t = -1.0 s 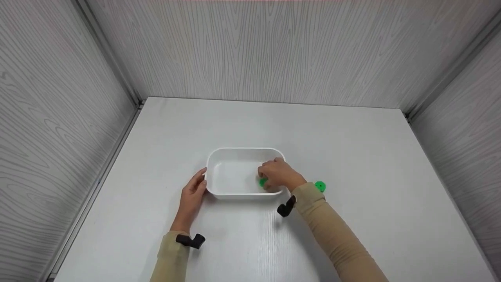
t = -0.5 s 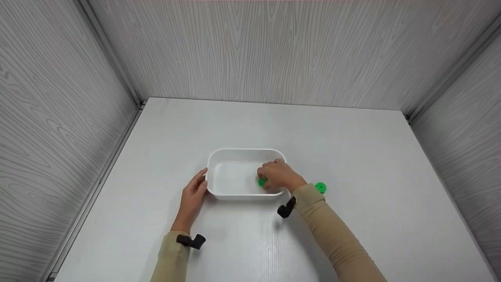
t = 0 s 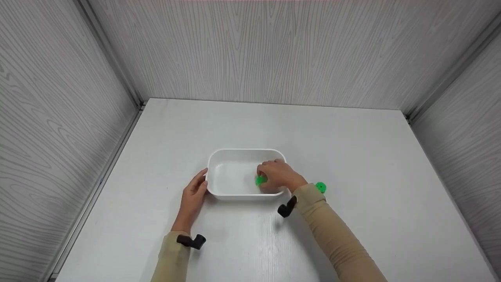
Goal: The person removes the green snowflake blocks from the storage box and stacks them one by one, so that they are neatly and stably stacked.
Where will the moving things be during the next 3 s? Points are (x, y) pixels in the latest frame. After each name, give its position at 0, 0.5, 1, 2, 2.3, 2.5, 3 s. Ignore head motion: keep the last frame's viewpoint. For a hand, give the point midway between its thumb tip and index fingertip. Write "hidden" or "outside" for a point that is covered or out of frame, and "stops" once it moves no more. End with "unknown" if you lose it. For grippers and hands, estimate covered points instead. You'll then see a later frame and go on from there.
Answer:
green snowflake block: (260, 180) (261, 178) (265, 175) (291, 175) (306, 175) (315, 178) (324, 185)
right hand: (258, 177) (258, 175) (263, 172) (288, 170) (303, 172) (310, 175) (320, 182)

